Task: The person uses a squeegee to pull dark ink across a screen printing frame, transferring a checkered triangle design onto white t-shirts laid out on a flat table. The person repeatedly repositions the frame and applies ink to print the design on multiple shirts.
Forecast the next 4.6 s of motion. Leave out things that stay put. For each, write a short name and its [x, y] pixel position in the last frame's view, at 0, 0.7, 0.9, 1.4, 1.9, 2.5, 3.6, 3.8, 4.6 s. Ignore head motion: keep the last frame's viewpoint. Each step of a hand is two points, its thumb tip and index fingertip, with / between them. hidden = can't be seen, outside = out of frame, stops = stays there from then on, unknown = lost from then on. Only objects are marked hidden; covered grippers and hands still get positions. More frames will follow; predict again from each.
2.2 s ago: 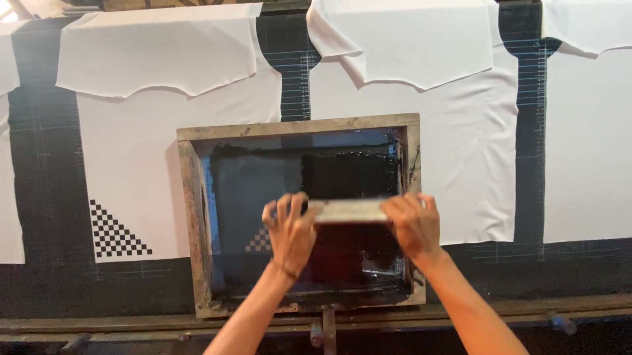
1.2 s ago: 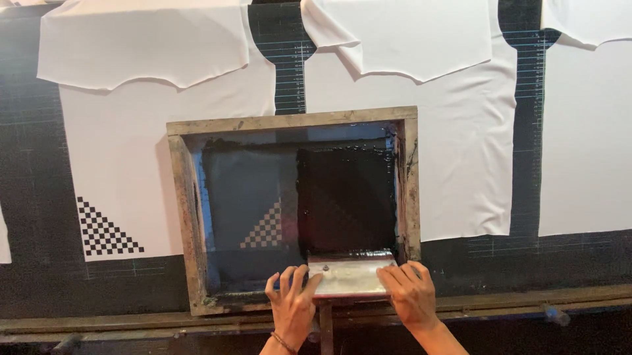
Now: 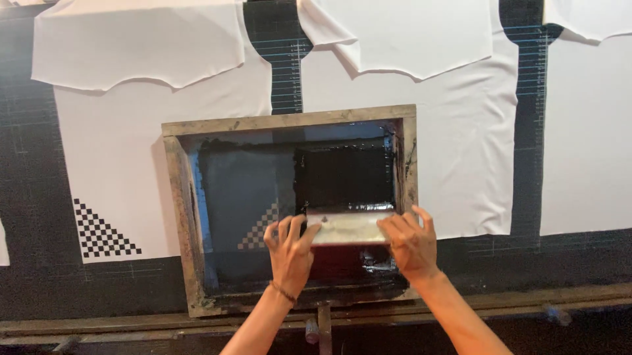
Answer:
wooden screen printing frame: [295, 212] [295, 212] [295, 212] [295, 212] [295, 212] [291, 213] [284, 217] [283, 218] [292, 219]
metal squeegee: [350, 227] [351, 277] [351, 287] [354, 301] [354, 306] [348, 301] [351, 303] [351, 303] [365, 314]
left hand: [303, 241]/[317, 232] [295, 292]/[317, 278] [294, 300]/[319, 289] [307, 324]/[322, 302] [271, 285]/[265, 272] [194, 276]/[174, 270] [186, 283]/[166, 277] [186, 285]/[165, 278] [194, 289]/[175, 282]
right hand: [383, 225]/[381, 226] [384, 271]/[380, 274] [385, 281]/[382, 283] [367, 323]/[384, 299] [403, 262]/[420, 245] [398, 259]/[413, 243] [401, 259]/[414, 243] [400, 260]/[415, 244] [416, 264]/[434, 246]

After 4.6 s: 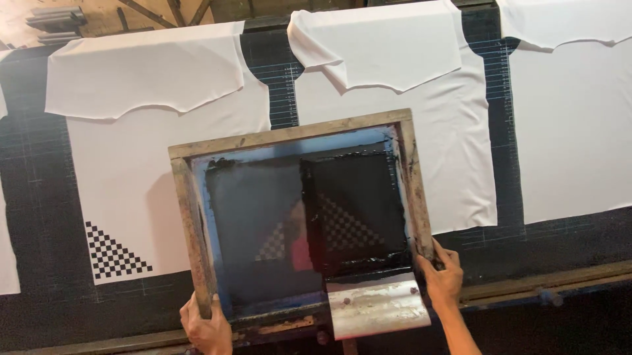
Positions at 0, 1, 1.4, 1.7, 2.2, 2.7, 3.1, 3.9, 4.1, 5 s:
wooden screen printing frame: [302, 224] [457, 178] [550, 163] [566, 169] [553, 181] [543, 187] stops
metal squeegee: [377, 307] [538, 277] [631, 260] outside [629, 261] [618, 264] [618, 263] [626, 266] [627, 263] [622, 266]
left hand: [215, 297]/[197, 292] [355, 254]/[338, 244] [450, 234]/[435, 225] [475, 233]/[455, 225] [465, 248]/[449, 240] [457, 257]/[438, 251] [454, 258]/[433, 252] [456, 255]/[433, 247] [453, 248]/[430, 242] [454, 245]/[441, 243]
right hand: [420, 257]/[434, 239] [582, 227]/[596, 211] outside outside outside outside outside outside outside outside

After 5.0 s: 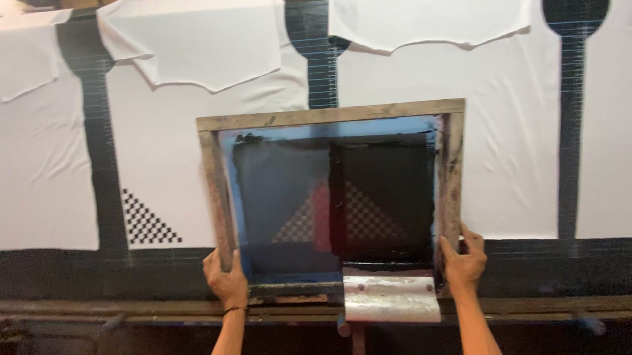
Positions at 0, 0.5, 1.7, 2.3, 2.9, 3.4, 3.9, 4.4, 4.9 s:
metal squeegee: [390, 298] [390, 297] [392, 296] [392, 296] [388, 297] [391, 296] [392, 282] [391, 288] [389, 186]
left hand: [235, 252]/[222, 249] [236, 252]/[225, 246] [239, 253]/[224, 248] [238, 252]/[226, 247] [306, 281]/[291, 261] [340, 301]/[360, 295] [347, 280]/[361, 281] [350, 291]/[361, 286] [344, 194]/[352, 186]
right hand: [443, 237]/[462, 222] [443, 236]/[462, 221] [443, 238]/[460, 224] [443, 238]/[460, 222] [401, 326]/[414, 283] [434, 296]/[420, 287] [429, 281]/[421, 275] [430, 291]/[419, 283] [412, 193]/[419, 187]

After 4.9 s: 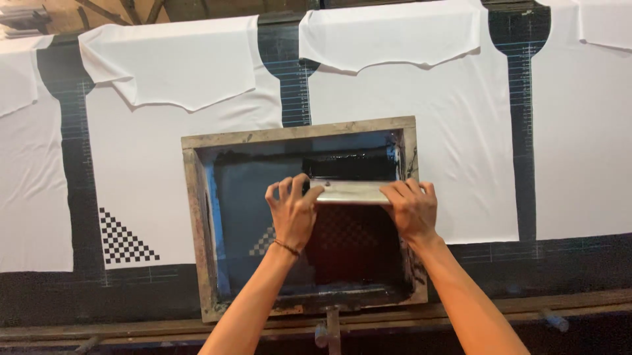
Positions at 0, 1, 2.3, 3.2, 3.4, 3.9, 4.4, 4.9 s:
metal squeegee: [354, 192] [355, 279] [356, 272] [349, 186] [350, 211] [354, 276] [356, 290] [356, 304]
left hand: [313, 201]/[319, 194] [312, 295]/[325, 282] [313, 291]/[326, 271] [309, 197]/[315, 189] [309, 222]/[317, 214] [311, 292]/[323, 276] [311, 292]/[324, 292] [334, 336]/[323, 305]
right hand: [373, 198]/[381, 192] [393, 269]/[383, 270] [392, 265]/[383, 263] [374, 185]/[378, 186] [383, 209]/[381, 211] [387, 270]/[381, 270] [394, 286]/[385, 285] [372, 330]/[386, 303]

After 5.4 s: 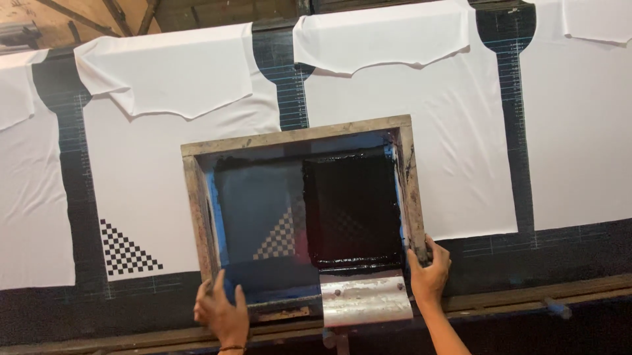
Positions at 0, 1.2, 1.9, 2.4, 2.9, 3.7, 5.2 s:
wooden screen printing frame: [304, 221] [300, 225] [308, 224] [352, 222] [362, 200] [353, 191] [304, 208]
metal squeegee: [365, 300] [366, 301] [375, 305] [424, 302] [434, 288] [429, 281] [364, 293]
left hand: [237, 287]/[222, 272] [214, 288]/[197, 283] [218, 295]/[200, 289] [260, 297]/[242, 290] [264, 275]/[246, 265] [258, 260]/[239, 250] [210, 277]/[192, 268]
right hand: [411, 252]/[427, 237] [412, 254]/[425, 240] [425, 254]/[437, 241] [473, 248]/[485, 233] [487, 235]/[504, 221] [483, 228]/[497, 216] [417, 246]/[434, 235]

